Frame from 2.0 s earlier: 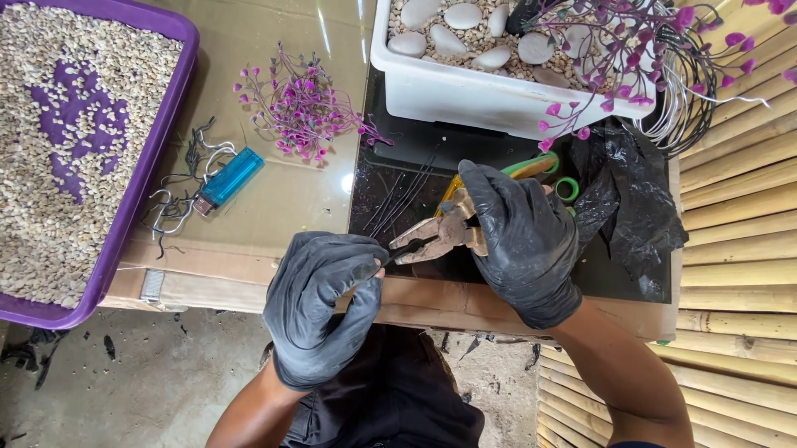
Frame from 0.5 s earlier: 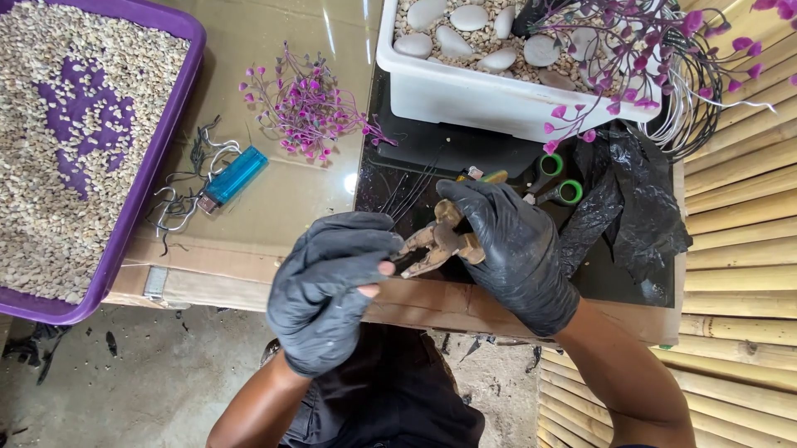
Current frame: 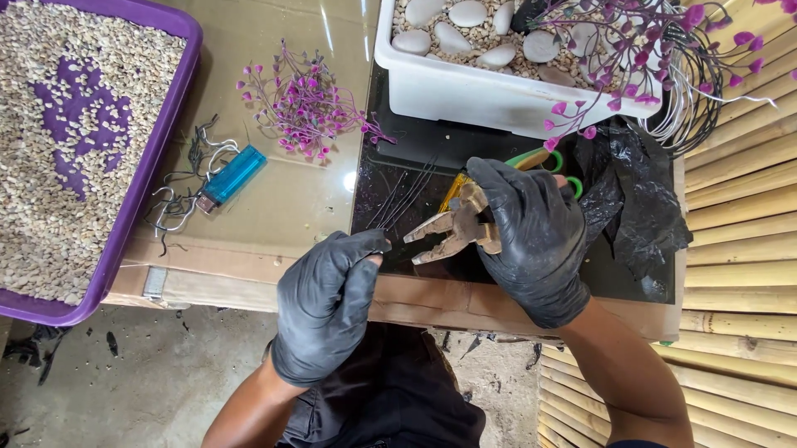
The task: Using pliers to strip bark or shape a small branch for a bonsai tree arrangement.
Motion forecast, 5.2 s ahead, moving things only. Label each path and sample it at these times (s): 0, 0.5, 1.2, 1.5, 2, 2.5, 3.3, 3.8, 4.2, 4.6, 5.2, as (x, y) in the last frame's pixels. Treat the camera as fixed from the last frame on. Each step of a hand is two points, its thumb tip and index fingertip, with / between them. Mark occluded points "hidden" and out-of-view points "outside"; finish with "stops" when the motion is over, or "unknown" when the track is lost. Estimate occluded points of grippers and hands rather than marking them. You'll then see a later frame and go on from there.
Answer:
rusty combination pliers: (464, 224) (457, 227) (448, 230) (450, 228) (451, 229) (445, 234) (443, 236) stops
short thin black wire piece: (379, 255) (392, 245) (390, 247) (391, 246) (380, 249) (387, 253) stops
left hand: (367, 259)/(379, 244) (367, 246)/(373, 229) (365, 253)/(375, 229) (375, 255)/(375, 243) (359, 260)/(360, 252) (370, 258)/(372, 251) (367, 264)/(367, 244) (360, 297)/(373, 249) (350, 260)/(372, 247) (359, 284)/(371, 254) (356, 284)/(373, 249)
right hand: (463, 198)/(476, 165) (489, 193)/(474, 163) (486, 200)/(468, 172) (482, 198)/(467, 172) (462, 208)/(468, 169) (475, 203)/(457, 177) (459, 224)/(454, 184) (462, 226)/(457, 189) (437, 234)/(452, 192) (445, 235)/(451, 198) (457, 207)/(452, 183)

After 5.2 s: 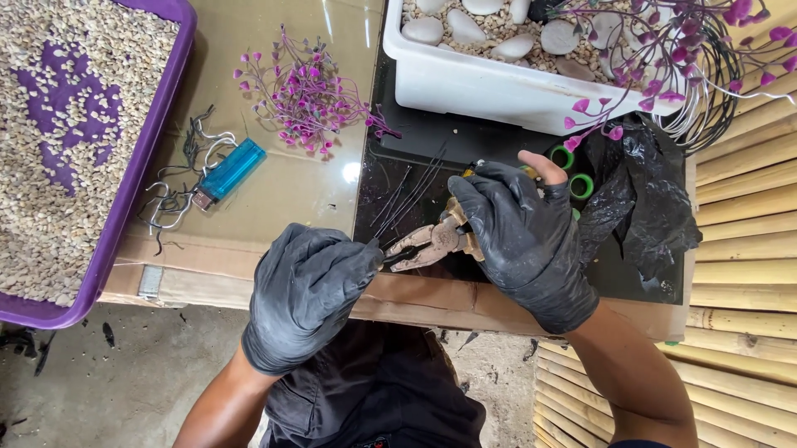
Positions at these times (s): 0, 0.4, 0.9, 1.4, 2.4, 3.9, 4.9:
left hand: (360, 284)/(379, 248) (361, 267)/(375, 247) (367, 258)/(375, 244) (354, 270)/(368, 255) (365, 276)/(371, 247) (369, 276)/(382, 262) (364, 262)/(378, 251)
right hand: (466, 204)/(461, 179) (459, 203)/(452, 176) (453, 201)/(455, 180) (452, 220)/(452, 194) (451, 227)/(453, 190) (475, 209)/(457, 185) (474, 203)/(460, 181)

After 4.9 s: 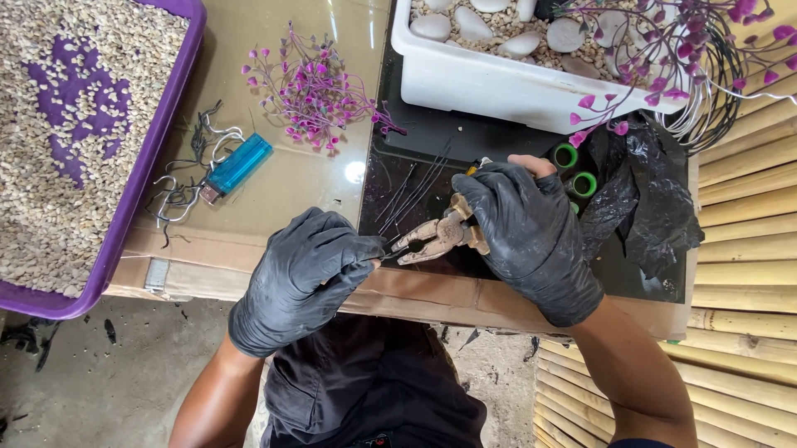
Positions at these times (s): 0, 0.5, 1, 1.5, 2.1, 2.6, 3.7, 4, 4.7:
short thin black wire piece: (391, 254) (392, 251) (386, 248) (388, 248) (389, 246) (389, 238) (392, 248) stops
left hand: (372, 256)/(385, 245) (372, 256)/(386, 239) (380, 260)/(384, 239) (374, 258)/(371, 235) (383, 258)/(379, 236) (380, 242)/(369, 225) (328, 241)/(378, 239) (336, 240)/(380, 237) (348, 237)/(384, 233)
right hand: (479, 200)/(465, 178) (480, 198)/(465, 178) (482, 204)/(468, 185) (481, 191)/(467, 175) (491, 198)/(467, 179) (460, 238)/(468, 183) (473, 181)/(451, 165) (463, 182)/(442, 172) (482, 206)/(454, 186)

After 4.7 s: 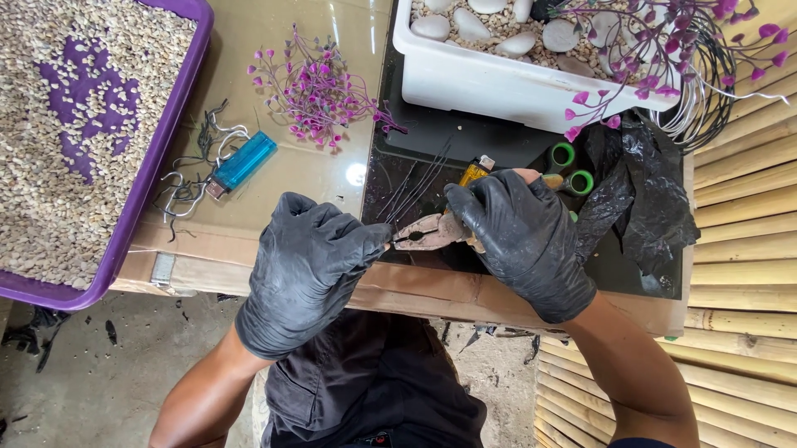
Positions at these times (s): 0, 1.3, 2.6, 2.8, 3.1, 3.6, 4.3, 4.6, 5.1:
short thin black wire piece: (396, 239) (395, 239) (388, 235) (387, 236) (379, 233) (392, 237) stops
left hand: (351, 232)/(386, 228) (379, 239)/(385, 229) (347, 239)/(376, 223) (367, 239)/(369, 209) (352, 232)/(334, 242) (346, 248)/(384, 223) (366, 240)/(375, 230) (359, 239)/(369, 226) (351, 234)/(375, 226)
right hand: (481, 204)/(454, 183) (472, 195)/(452, 176) (484, 196)/(461, 178) (487, 199)/(459, 178) (490, 198)/(459, 175) (482, 192)/(455, 169) (482, 180)/(456, 169) (489, 196)/(458, 175) (490, 204)/(455, 181)

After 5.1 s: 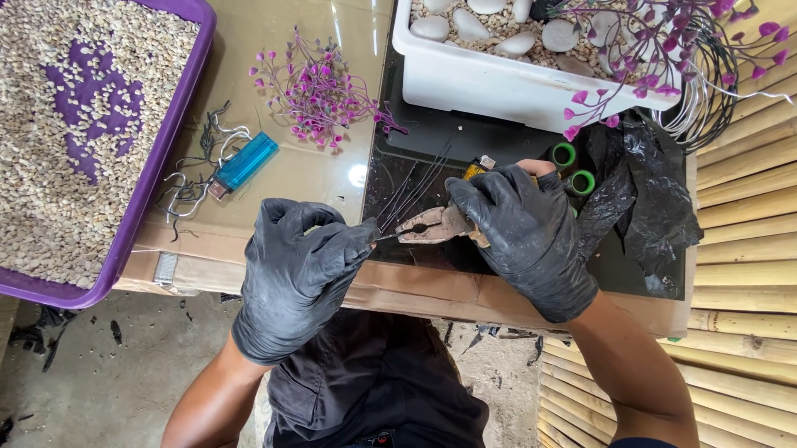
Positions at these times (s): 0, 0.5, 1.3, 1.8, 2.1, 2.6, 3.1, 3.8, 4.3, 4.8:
short thin black wire piece: (389, 236) (396, 239) (398, 229) (401, 232) (400, 229) (402, 234) (404, 241) (394, 243) (387, 244) (376, 237)
left hand: (351, 233)/(374, 225) (371, 239)/(379, 228) (362, 238)/(387, 224) (377, 235)/(385, 225) (368, 233)/(385, 223) (346, 251)/(391, 227) (352, 245)/(395, 238) (354, 256)/(387, 239) (349, 238)/(377, 229) (347, 238)/(345, 242)
right hand: (490, 204)/(455, 181) (488, 206)/(455, 189) (496, 209)/(461, 188) (489, 199)/(450, 174) (490, 207)/(450, 182) (468, 212)/(444, 193) (450, 216)/(438, 198) (447, 218)/(466, 216) (489, 207)/(449, 198) (472, 211)/(457, 194)

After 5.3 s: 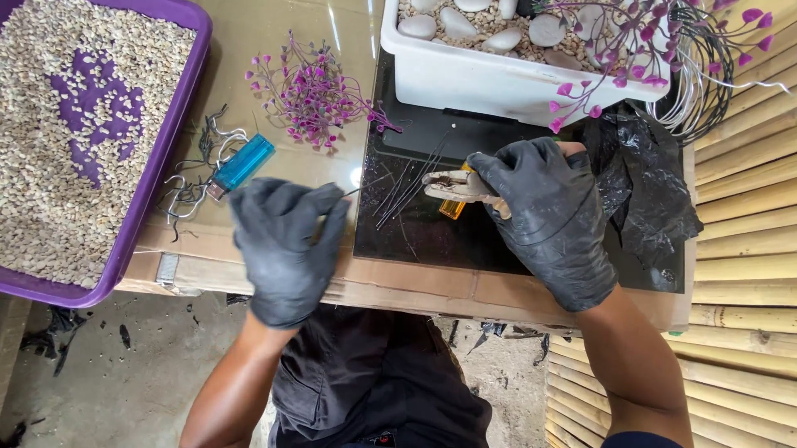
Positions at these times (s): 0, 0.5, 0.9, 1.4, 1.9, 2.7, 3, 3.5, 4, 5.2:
rusty combination pliers: (473, 187) (473, 190) (473, 185) (463, 196) (462, 197) (486, 200) (493, 191) (474, 200) (467, 211) (471, 235)
short thin black wire piece: hidden hidden hidden hidden hidden (394, 204) (420, 203) (421, 221) (418, 221) (420, 263)
left hand: (343, 194)/(332, 196) (358, 204)/(358, 186) (350, 213)/(338, 183) (203, 105)/(188, 134) (214, 123)/(210, 90) (380, 202)/(377, 201) (415, 206)/(407, 201) (415, 228)/(412, 226) (411, 238)/(407, 232) (360, 303)/(386, 279)
right hand: (510, 190)/(477, 153) (506, 192)/(480, 162) (491, 186)/(476, 160) (473, 190)/(462, 168) (474, 187)/(465, 171) (495, 184)/(477, 142) (497, 170)/(485, 132) (482, 176)/(462, 140) (467, 172)/(503, 177) (459, 191)/(494, 187)

